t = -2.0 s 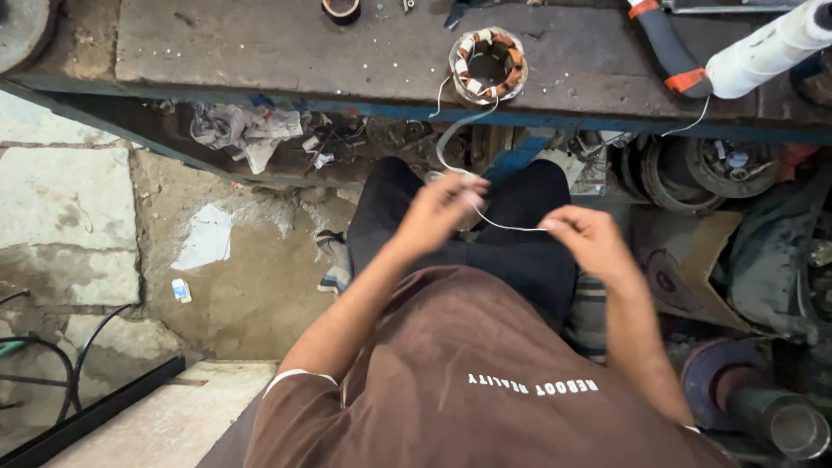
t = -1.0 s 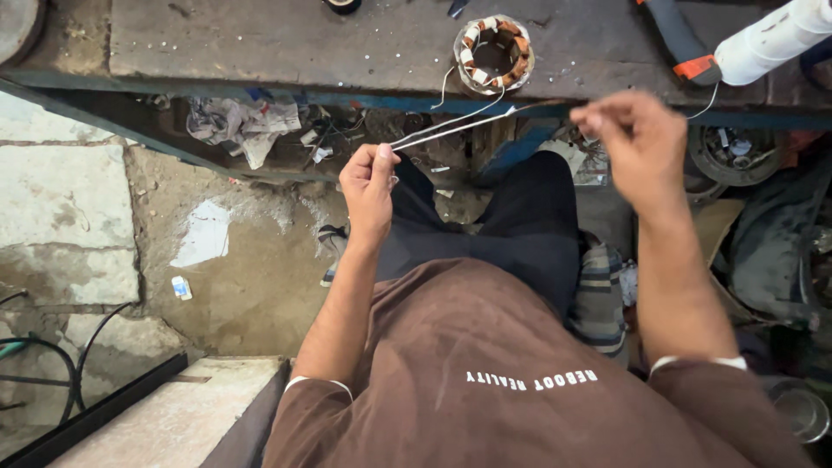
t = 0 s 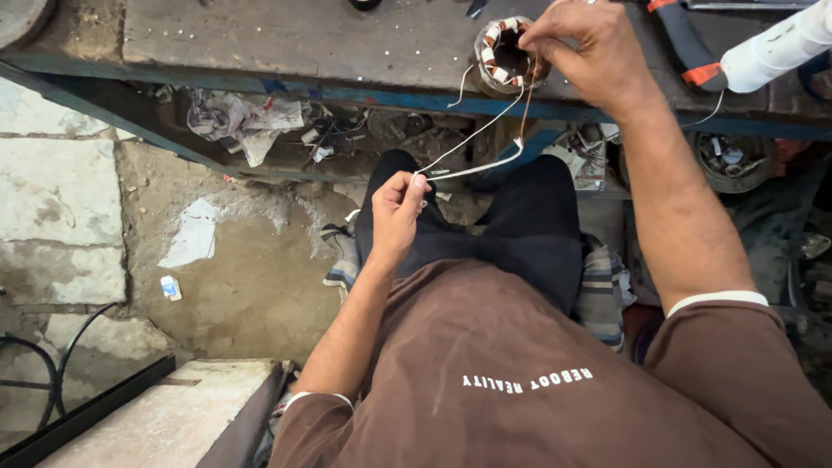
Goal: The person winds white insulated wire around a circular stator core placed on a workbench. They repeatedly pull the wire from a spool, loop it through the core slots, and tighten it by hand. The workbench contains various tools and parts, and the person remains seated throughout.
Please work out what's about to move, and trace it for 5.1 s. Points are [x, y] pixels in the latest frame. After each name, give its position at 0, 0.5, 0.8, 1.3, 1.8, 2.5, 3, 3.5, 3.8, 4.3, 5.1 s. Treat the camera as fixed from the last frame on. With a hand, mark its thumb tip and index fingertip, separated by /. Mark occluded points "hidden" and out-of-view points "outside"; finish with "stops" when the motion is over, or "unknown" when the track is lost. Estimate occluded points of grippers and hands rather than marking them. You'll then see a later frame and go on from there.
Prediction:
white binding cord: [458, 169] [443, 160] [446, 153] [440, 153] [471, 126] [529, 106] [547, 163] [533, 142] [539, 164] [543, 179] [534, 197]
left hand: [420, 179]/[427, 193] [417, 182]/[424, 196] [416, 181]/[423, 195] [412, 189]/[384, 176] [449, 116]/[438, 90] [527, 41]/[543, 43] [665, 53]/outside outside [509, 12]/[498, 5] [500, 29]/[498, 3] [529, 52]/[526, 29]
right hand: [532, 44]/[528, 43] [508, 57]/[503, 47] [525, 47]/[527, 32] [520, 86]/[519, 97] [520, 91]/[515, 98] [608, 213]/[605, 214] [617, 227]/[632, 221] [552, 202]/[554, 225] [579, 247]/[579, 270] [570, 268]/[569, 281] [559, 271]/[566, 271]

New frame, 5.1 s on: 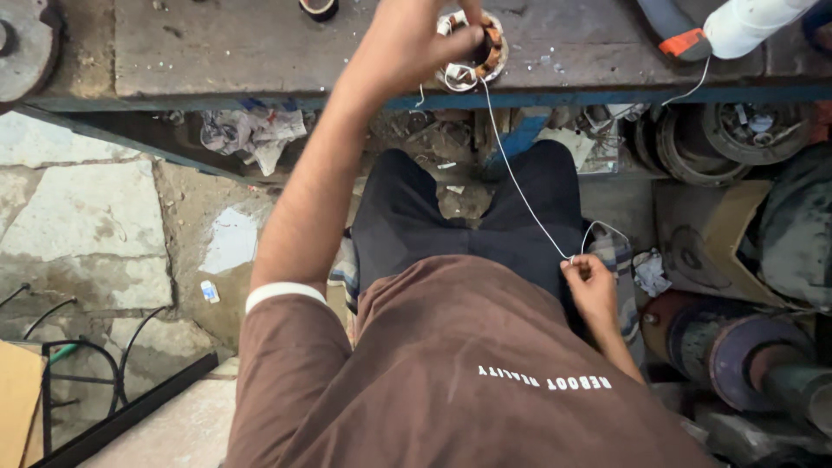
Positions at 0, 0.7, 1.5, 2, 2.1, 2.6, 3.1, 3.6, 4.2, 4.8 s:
white binding cord: [517, 189] [483, 117] [486, 141] [487, 152] [484, 154] [482, 158] [478, 164] [494, 161] stops
left hand: [472, 45]/[464, 22] [451, 91]/[450, 79] [465, 59]/[465, 48] [458, 84]/[455, 73] [462, 84]/[458, 74] [459, 71]/[456, 59] [470, 83]/[464, 72] [459, 84]/[458, 67] [463, 84]/[461, 75] [463, 98]/[464, 71]
right hand: [564, 262]/[573, 262] [466, 136]/[474, 114] [490, 164]/[484, 181] [491, 176]/[484, 194] [489, 177]/[483, 195] [484, 184]/[478, 202] [483, 186]/[477, 203] [500, 194]/[491, 200] [517, 178]/[521, 206] [524, 174]/[524, 200]

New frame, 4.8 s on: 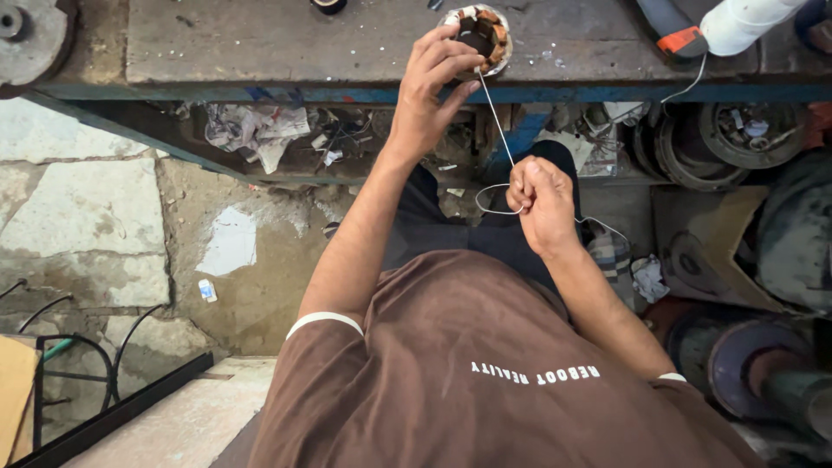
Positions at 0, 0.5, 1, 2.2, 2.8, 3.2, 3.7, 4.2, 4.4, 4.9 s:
white binding cord: [506, 146] [505, 148] [474, 185] [455, 191] [499, 165] [514, 174] [483, 156] [498, 126] [484, 107] [483, 150]
left hand: [476, 87]/[480, 59] [506, 189]/[503, 167] [448, 144]/[470, 158] [428, 148]/[432, 155] [447, 149]/[446, 161] [482, 157]/[481, 159] [460, 143]/[455, 163] [515, 154]/[508, 142] [500, 137]/[495, 141] [476, 138]/[467, 134]
right hand: [535, 164]/[533, 190] [536, 174]/[520, 193] [504, 211]/[489, 215] [545, 207]/[540, 209] [571, 194]/[570, 194] [586, 191]/[585, 193] [584, 193]/[578, 199] [534, 161]/[527, 163] [533, 143]/[525, 137] [560, 38]/[560, 25]

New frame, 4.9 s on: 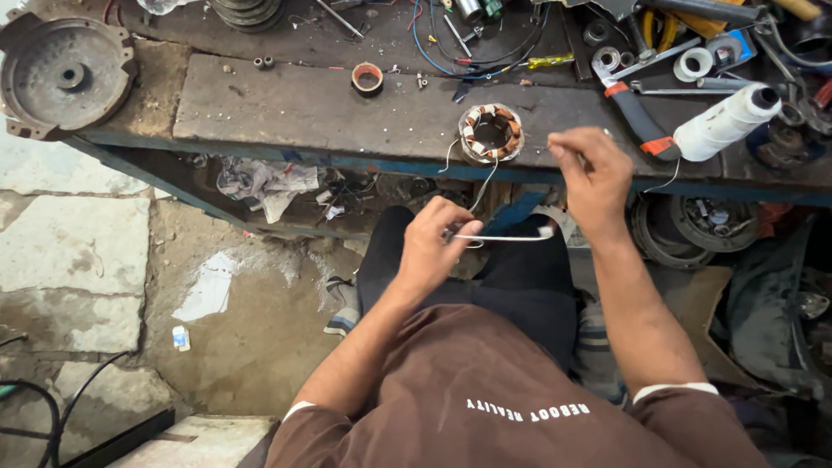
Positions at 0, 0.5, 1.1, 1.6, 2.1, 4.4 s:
white binding cord: [484, 237] [482, 238] [478, 219] [453, 215] [469, 183] [550, 188]
left hand: [478, 226]/[469, 221] [463, 251]/[459, 252] [464, 243]/[462, 249] [416, 183]/[419, 191] [424, 145]/[428, 158] [558, 26]/[551, 19]
right hand: [553, 149]/[554, 140] [516, 124]/[513, 117] [500, 144]/[500, 131] [501, 161]/[503, 141] [511, 156]/[505, 136] [634, 249]/[629, 252]

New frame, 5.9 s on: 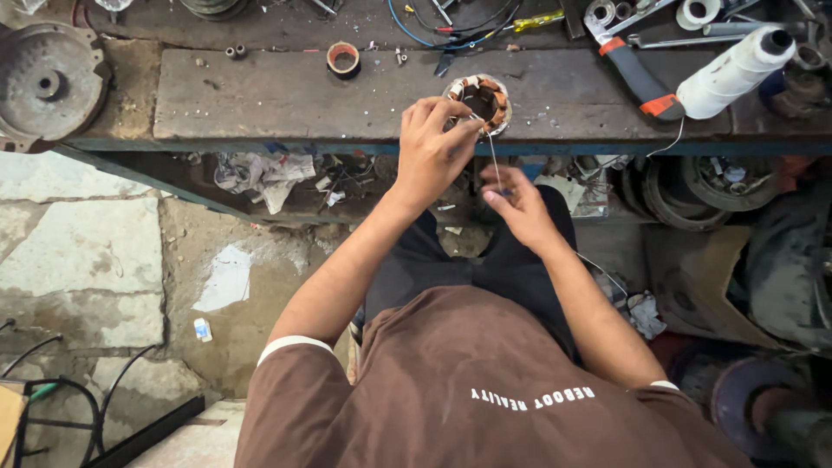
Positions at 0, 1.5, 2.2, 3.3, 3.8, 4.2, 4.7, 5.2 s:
white binding cord: [497, 169] [510, 201] [509, 203] [509, 195] [513, 186] [510, 228] [500, 225] [483, 223]
left hand: [473, 139]/[481, 122] [480, 141]/[482, 119] [480, 143]/[475, 112] [526, 241]/[522, 211] [511, 237]/[513, 207] [497, 231]/[500, 218] [502, 219]/[506, 209] [472, 204]/[476, 202]
right hand: [489, 195]/[489, 170] [549, 247]/[544, 262] [539, 223]/[550, 247] [535, 231]/[522, 250] [538, 228]/[524, 233] [544, 228]/[537, 232] [514, 223]/[513, 220] [526, 224]/[523, 214]

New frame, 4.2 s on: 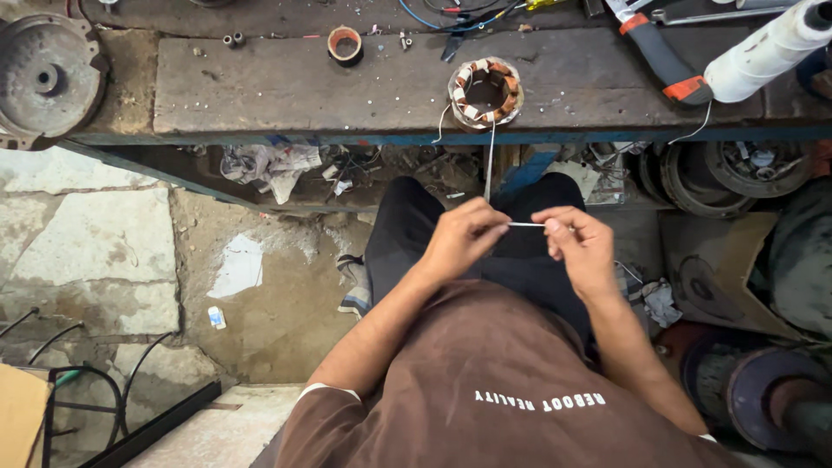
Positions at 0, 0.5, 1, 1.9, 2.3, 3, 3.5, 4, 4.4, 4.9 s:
white binding cord: [517, 224] [507, 221] [490, 218] [491, 225] [520, 230] [511, 215] [447, 196] [504, 217] [493, 212] [475, 193]
left hand: [504, 227]/[508, 214] [509, 216]/[513, 204] [479, 198]/[483, 196] [452, 201]/[447, 185] [517, 223]/[512, 229] [535, 225]/[525, 222] [500, 236]/[490, 229] [486, 272]/[486, 242] [482, 269]/[479, 244] [480, 267]/[474, 246]
right hand: [552, 224]/[545, 228] [521, 218]/[521, 215] [534, 219]/[531, 209] [574, 223]/[565, 229] [545, 238]/[551, 238] [541, 223]/[538, 222] [569, 162]/[563, 150] [538, 60]/[536, 54] [520, 67]/[512, 68] [511, 53]/[505, 52]

